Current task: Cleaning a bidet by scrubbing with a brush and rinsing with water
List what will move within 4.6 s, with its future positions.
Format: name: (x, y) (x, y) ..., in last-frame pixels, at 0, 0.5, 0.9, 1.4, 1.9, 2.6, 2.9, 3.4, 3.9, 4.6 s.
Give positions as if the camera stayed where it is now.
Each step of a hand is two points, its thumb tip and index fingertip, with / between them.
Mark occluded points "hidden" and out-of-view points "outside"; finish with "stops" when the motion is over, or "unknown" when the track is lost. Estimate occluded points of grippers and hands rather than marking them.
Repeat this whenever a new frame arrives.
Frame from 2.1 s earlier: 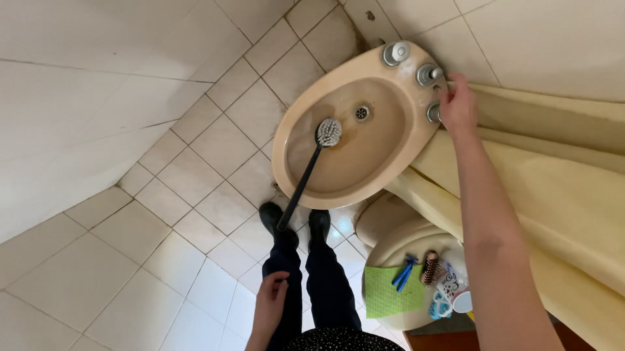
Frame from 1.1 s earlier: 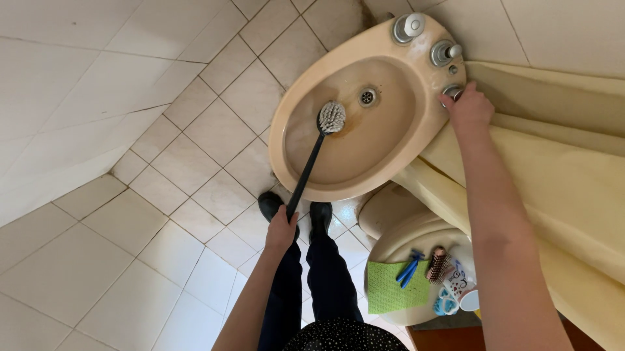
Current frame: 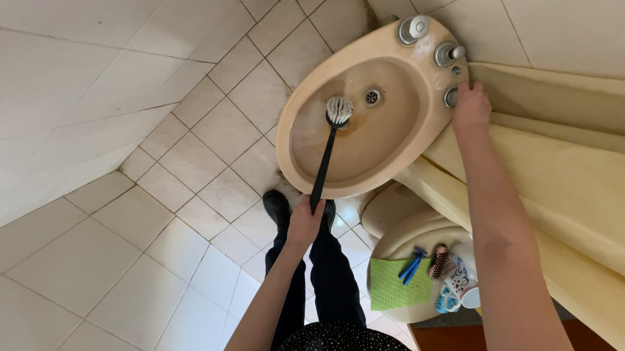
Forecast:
black long-handled scrub brush with white bristles: (326, 156) (331, 156) (333, 156) (331, 156) (333, 157) (337, 156) (357, 165) (376, 141) (342, 157) (313, 177)
left hand: (321, 199)/(317, 203) (327, 198)/(322, 203) (331, 196)/(324, 200) (331, 196)/(324, 199) (333, 198)/(327, 200) (337, 194)/(335, 202) (352, 208)/(353, 218) (309, 270)/(313, 265) (290, 295)/(296, 290) (276, 296)/(282, 290)
right hand: (458, 104)/(465, 87) (458, 104)/(458, 92) (442, 107)/(449, 93) (455, 98)/(473, 96) (455, 99)/(465, 86) (438, 108)/(463, 83) (344, 184)/(345, 180) (372, 157)/(379, 144) (344, 178)/(345, 162) (312, 204)/(314, 191)

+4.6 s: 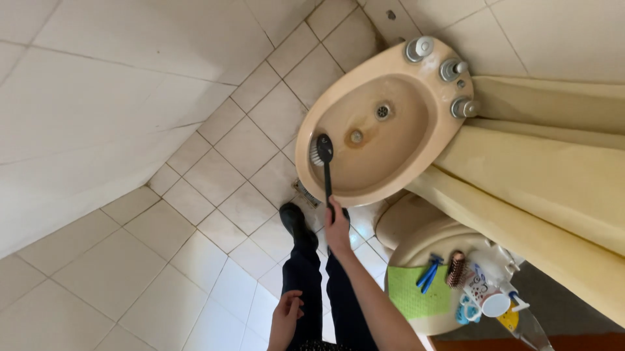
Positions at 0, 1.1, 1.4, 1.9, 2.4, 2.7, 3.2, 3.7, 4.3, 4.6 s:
black long-handled scrub brush with white bristles: (328, 184) (337, 184) (367, 200) (358, 208) (331, 173) (319, 177) (380, 185) (368, 157) (399, 188) (338, 181)
left hand: (296, 299)/(302, 294) (294, 288)/(300, 283) (293, 291)/(300, 285) (293, 290)/(299, 284) (292, 292)/(298, 286) (291, 290)/(297, 285) (287, 295)/(291, 290) (298, 307)/(302, 306) (300, 316)/(305, 318) (303, 312)/(307, 315)
right hand: (328, 209)/(329, 198) (338, 201)/(336, 194) (371, 220)/(369, 212) (364, 225)/(361, 218) (331, 192)/(331, 187) (317, 201)/(319, 190) (378, 200)/(380, 193) (361, 174)/(363, 169) (400, 205)/(407, 185) (342, 188)/(338, 177)

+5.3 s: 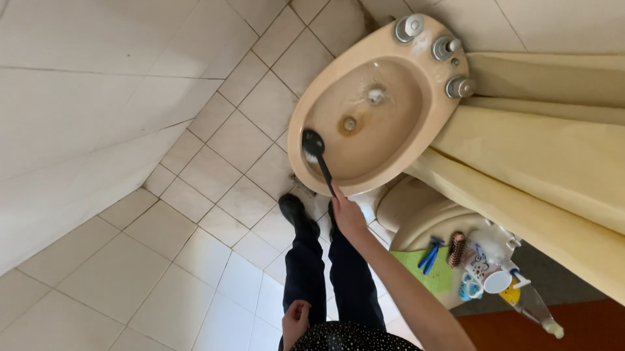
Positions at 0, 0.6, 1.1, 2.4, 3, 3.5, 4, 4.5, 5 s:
black long-handled scrub brush with white bristles: (328, 181) (370, 177) (393, 140) (367, 121) (393, 136) (385, 124) (372, 120) (398, 122) (332, 167)
right hand: (339, 196)/(337, 180) (371, 194)/(377, 173) (401, 174)/(396, 141) (365, 139)/(369, 123) (390, 154)/(396, 137) (399, 151)/(383, 121) (368, 133)/(374, 119) (404, 154)/(400, 122) (333, 187)/(333, 169)

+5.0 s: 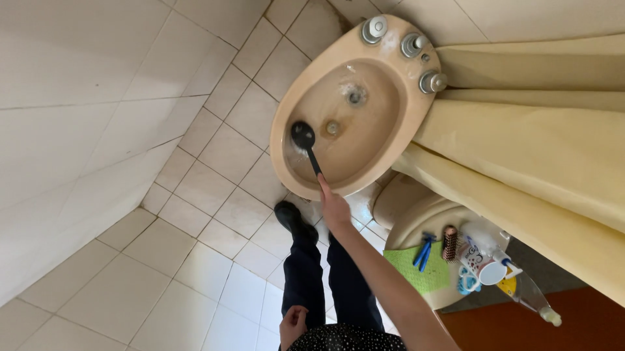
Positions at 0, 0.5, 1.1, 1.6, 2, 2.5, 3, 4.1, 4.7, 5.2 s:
black long-handled scrub brush with white bristles: (319, 174) (381, 175) (380, 181) (296, 168) (352, 106) (319, 129) (357, 130) (407, 143) (331, 130) (332, 146)
right hand: (321, 193)/(320, 175) (397, 206)/(384, 171) (393, 211)/(385, 180) (293, 174)/(298, 167) (356, 106)/(354, 116) (319, 135)/(318, 130) (353, 140)/(358, 128) (416, 166)/(403, 140) (329, 143)/(332, 133) (334, 167)/(334, 152)

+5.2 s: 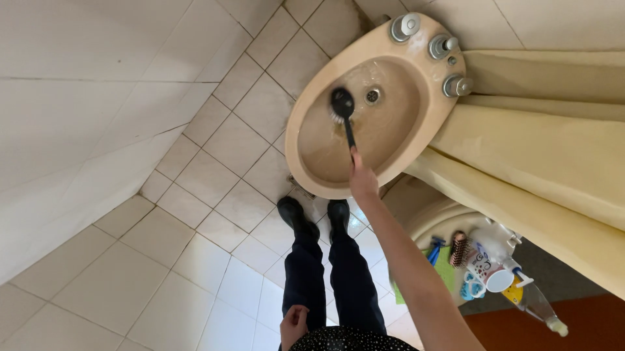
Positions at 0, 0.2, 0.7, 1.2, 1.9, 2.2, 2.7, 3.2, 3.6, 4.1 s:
black long-handled scrub brush with white bristles: (352, 142) (391, 151) (386, 133) (355, 140) (349, 162) (340, 167) (338, 138) (332, 136) (336, 165) (334, 169)
left hand: (304, 310)/(309, 312) (303, 311)/(307, 312) (304, 311)/(309, 312) (304, 311)/(309, 312) (315, 266)/(325, 268) (341, 186)/(338, 191) (330, 169)/(335, 140) (319, 158)/(332, 136) (320, 198)/(335, 171) (315, 200)/(332, 172)
right hand: (352, 164)/(353, 149) (389, 166)/(392, 154) (383, 146)/(386, 138) (355, 159)/(357, 146) (345, 179)/(349, 169) (345, 184)/(343, 175) (376, 231)/(378, 218) (396, 248)/(390, 241) (391, 252)/(384, 246) (392, 256)/(385, 250)

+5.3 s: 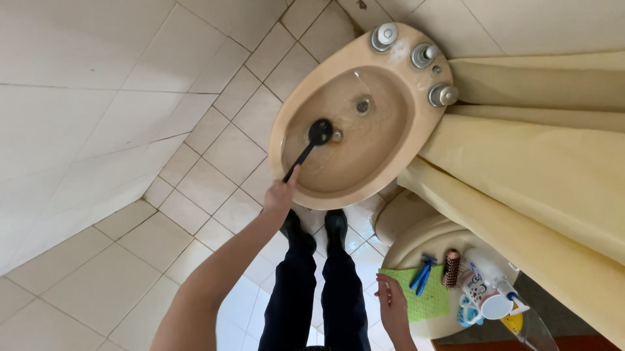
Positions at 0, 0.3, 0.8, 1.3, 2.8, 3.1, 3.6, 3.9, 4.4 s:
black long-handled scrub brush with white bristles: (297, 164) (304, 157) (321, 139) (330, 163) (382, 149) (324, 201) (355, 175) (276, 195) (323, 197)
left hand: (283, 197)/(295, 166) (289, 191)/(302, 160) (306, 172)/(321, 141) (315, 186)/(333, 162) (383, 167)/(378, 146) (316, 216)/(322, 198) (348, 196)/(354, 176) (248, 221)/(277, 191) (325, 230)/(310, 195)
right hand: (381, 284)/(376, 277) (386, 280)/(381, 272) (387, 283)/(383, 275) (383, 281)/(378, 273) (388, 284)/(381, 276) (385, 287)/(379, 280) (380, 287)/(373, 279) (363, 278)/(358, 269) (324, 200)/(325, 201)

